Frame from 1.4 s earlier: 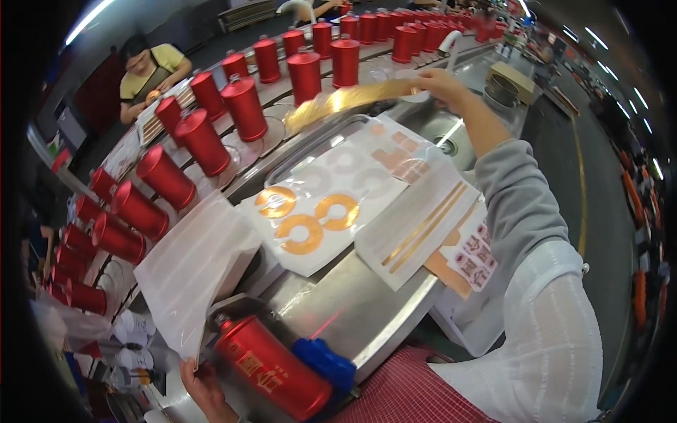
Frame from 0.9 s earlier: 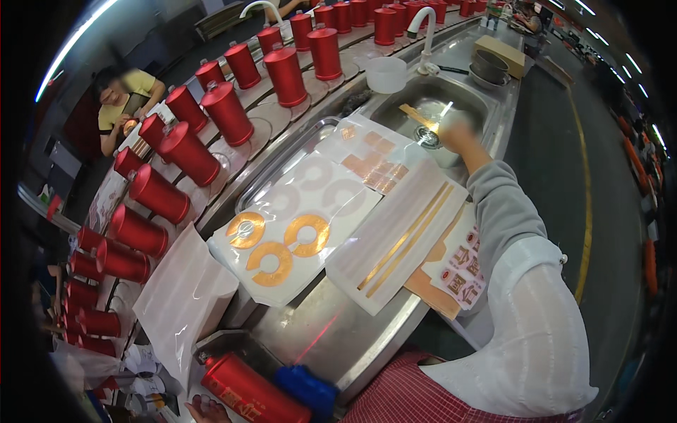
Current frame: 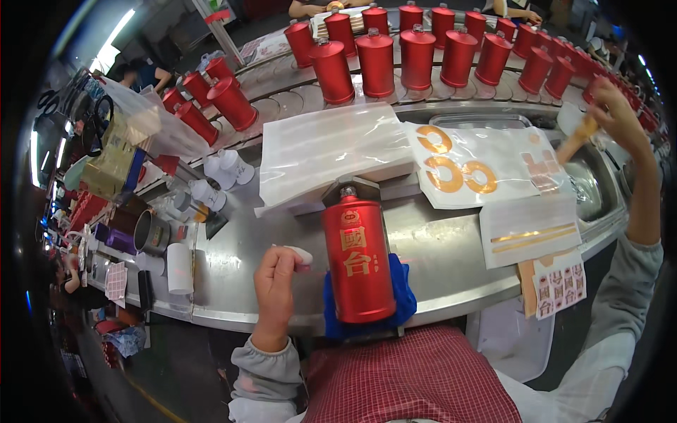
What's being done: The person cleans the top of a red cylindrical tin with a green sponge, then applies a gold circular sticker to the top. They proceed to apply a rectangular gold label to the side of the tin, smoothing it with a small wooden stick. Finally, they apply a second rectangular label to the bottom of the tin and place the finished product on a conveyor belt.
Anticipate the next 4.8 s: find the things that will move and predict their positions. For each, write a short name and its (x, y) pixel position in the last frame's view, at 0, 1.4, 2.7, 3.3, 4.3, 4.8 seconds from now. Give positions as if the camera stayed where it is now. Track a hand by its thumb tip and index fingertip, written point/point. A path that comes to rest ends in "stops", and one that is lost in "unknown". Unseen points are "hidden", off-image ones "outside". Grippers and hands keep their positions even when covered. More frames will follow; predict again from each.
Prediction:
wide gold label strip: (578, 137) (400, 286) (362, 295) (362, 297) (370, 296) (364, 293)
left hand: (287, 254)/(300, 260) (339, 298)/(335, 304) (339, 301)/(333, 306) (340, 301)/(337, 307) (364, 330)/(336, 294) (363, 320)/(327, 283)
right hand: (595, 108)/(602, 109) (475, 265)/(479, 265) (378, 293)/(390, 243) stops

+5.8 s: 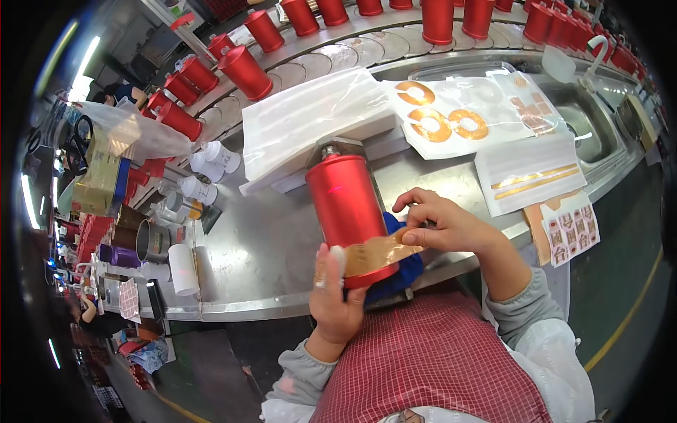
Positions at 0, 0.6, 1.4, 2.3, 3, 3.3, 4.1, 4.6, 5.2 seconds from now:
wide gold label strip: (379, 253) (393, 247) (368, 257) (361, 257) (363, 258) (363, 256) (354, 264) (369, 258) (361, 267)
left hand: (369, 280)/(335, 250) (377, 278)/(373, 246) (369, 285)/(339, 255) (357, 280)/(325, 234) (346, 254)/(312, 215) (362, 254)/(317, 212) (345, 254)/(333, 214) (340, 256)/(349, 259) (343, 256)/(355, 255)
right hand: (404, 244)/(416, 238) (410, 236)/(423, 235) (383, 246)/(401, 239) (390, 283)/(383, 232) (390, 282)/(383, 233) (389, 281)/(382, 232) (395, 249)/(377, 226) (406, 251)/(397, 226) (365, 279)/(387, 258)

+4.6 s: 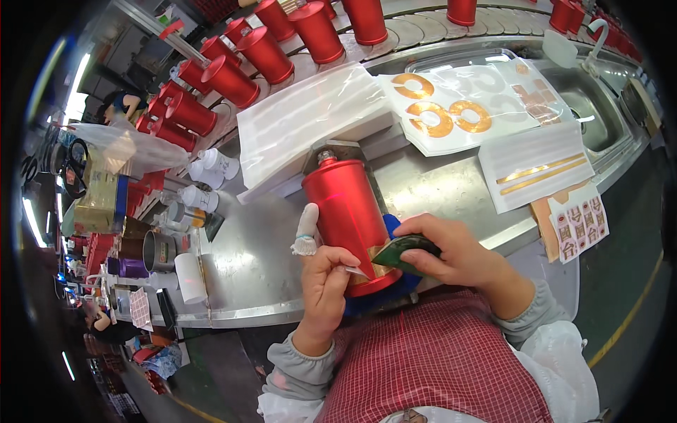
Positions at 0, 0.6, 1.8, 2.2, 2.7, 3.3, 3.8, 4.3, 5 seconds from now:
flat green scraper: (403, 253) (390, 263) (425, 219) hidden hidden hidden hidden (403, 234) (369, 221)
left hand: (341, 263)/(350, 267) (343, 264)/(355, 262) (370, 297)/(327, 246) (383, 296)/(354, 255) (366, 304)/(349, 274) (366, 269)/(315, 219) (382, 292)/(364, 263) (383, 285)/(328, 245) (385, 278)/(322, 241)
right hand: (407, 256)/(397, 231) (366, 288)/(388, 266) (401, 265)/(401, 232) (395, 291)/(386, 243) (397, 287)/(385, 244) (397, 285)/(383, 244) (398, 283)/(385, 243) (405, 252)/(395, 229) (377, 260)/(374, 250)

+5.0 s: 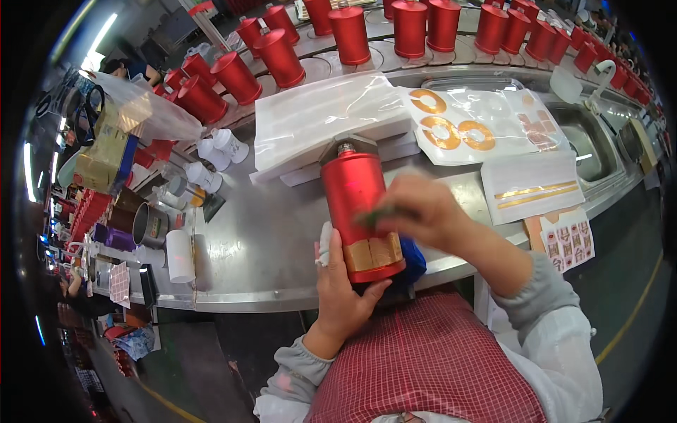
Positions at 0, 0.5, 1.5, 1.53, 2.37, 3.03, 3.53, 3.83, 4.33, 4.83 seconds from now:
wide gold label strip: (372, 253) (372, 257) (372, 261) (366, 262) stops
flat green scraper: (383, 216) (392, 204) (391, 241) (392, 273) (403, 254) (394, 268) (399, 265) (398, 267) (385, 257) (381, 247)
left hand: (387, 276)/(333, 232) (390, 283)/(333, 234) (390, 285)/(332, 237) (390, 285)/(332, 236) (382, 286)/(326, 237) (382, 286)/(327, 240) (381, 284)/(325, 240) (380, 287)/(324, 240) (383, 287)/(324, 239) (376, 284)/(322, 240)
right hand: (386, 254)/(386, 242) (394, 242)/(390, 229) (393, 243)/(393, 233) (394, 244)/(394, 233) (400, 254)/(398, 239) (396, 259)/(394, 247) (396, 256)/(396, 240) (400, 268)/(398, 256) (394, 265)/(394, 251) (393, 261)/(393, 247)

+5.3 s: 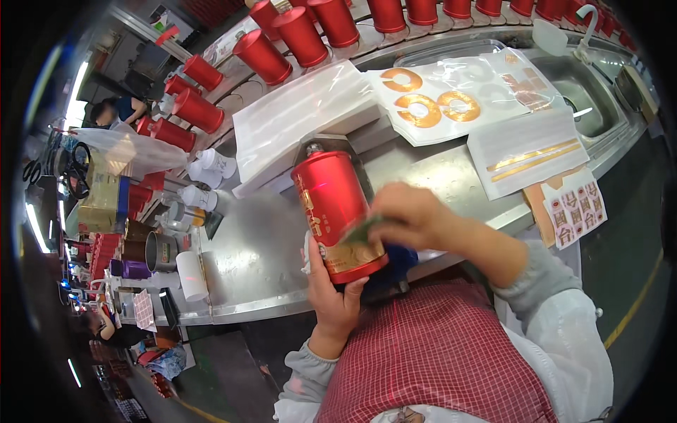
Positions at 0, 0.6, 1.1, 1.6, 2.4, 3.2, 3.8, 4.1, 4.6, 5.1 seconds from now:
flat green scraper: (361, 229) (367, 226) (371, 231) (370, 228) (381, 264) (379, 273) (374, 235) (367, 211) (373, 227) (372, 220)
right hand: (377, 245)/(374, 231) (380, 235)/(376, 222) (384, 241)/(381, 227) (383, 239)/(380, 226) (386, 251)/(384, 240) (388, 255)/(382, 243) (384, 249)/(380, 236) (379, 243)/(376, 232) (387, 248)/(383, 235) (383, 236)/(382, 224)

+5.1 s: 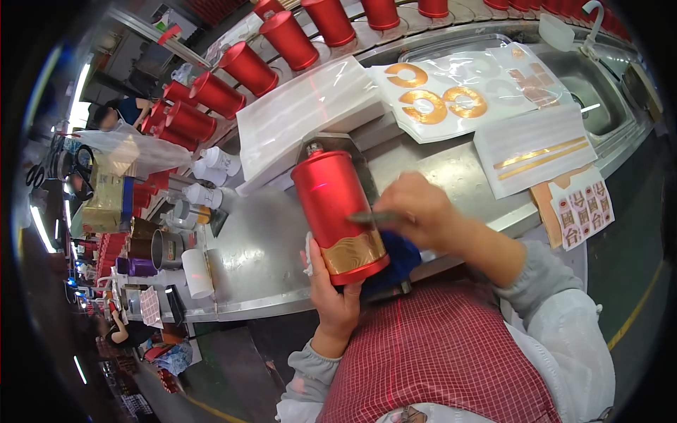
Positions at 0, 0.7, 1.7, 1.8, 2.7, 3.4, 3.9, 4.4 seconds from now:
flat green scraper: (373, 218) (377, 223) (388, 261) (376, 204) (375, 233) (399, 223) hidden hidden
left hand: (364, 277)/(308, 241) (373, 273)/(316, 239) (369, 279)/(310, 244) (372, 276)/(310, 241) (364, 282)/(310, 241) (352, 282)/(314, 242) (335, 286)/(315, 243) (335, 282)/(312, 245)
right hand: (385, 233)/(384, 222) (389, 246)/(383, 233) (393, 264)/(385, 252) (387, 232)/(380, 220) (386, 242)/(382, 227) (400, 237)/(397, 226) (452, 209)/(437, 186) (539, 181)/(535, 168)

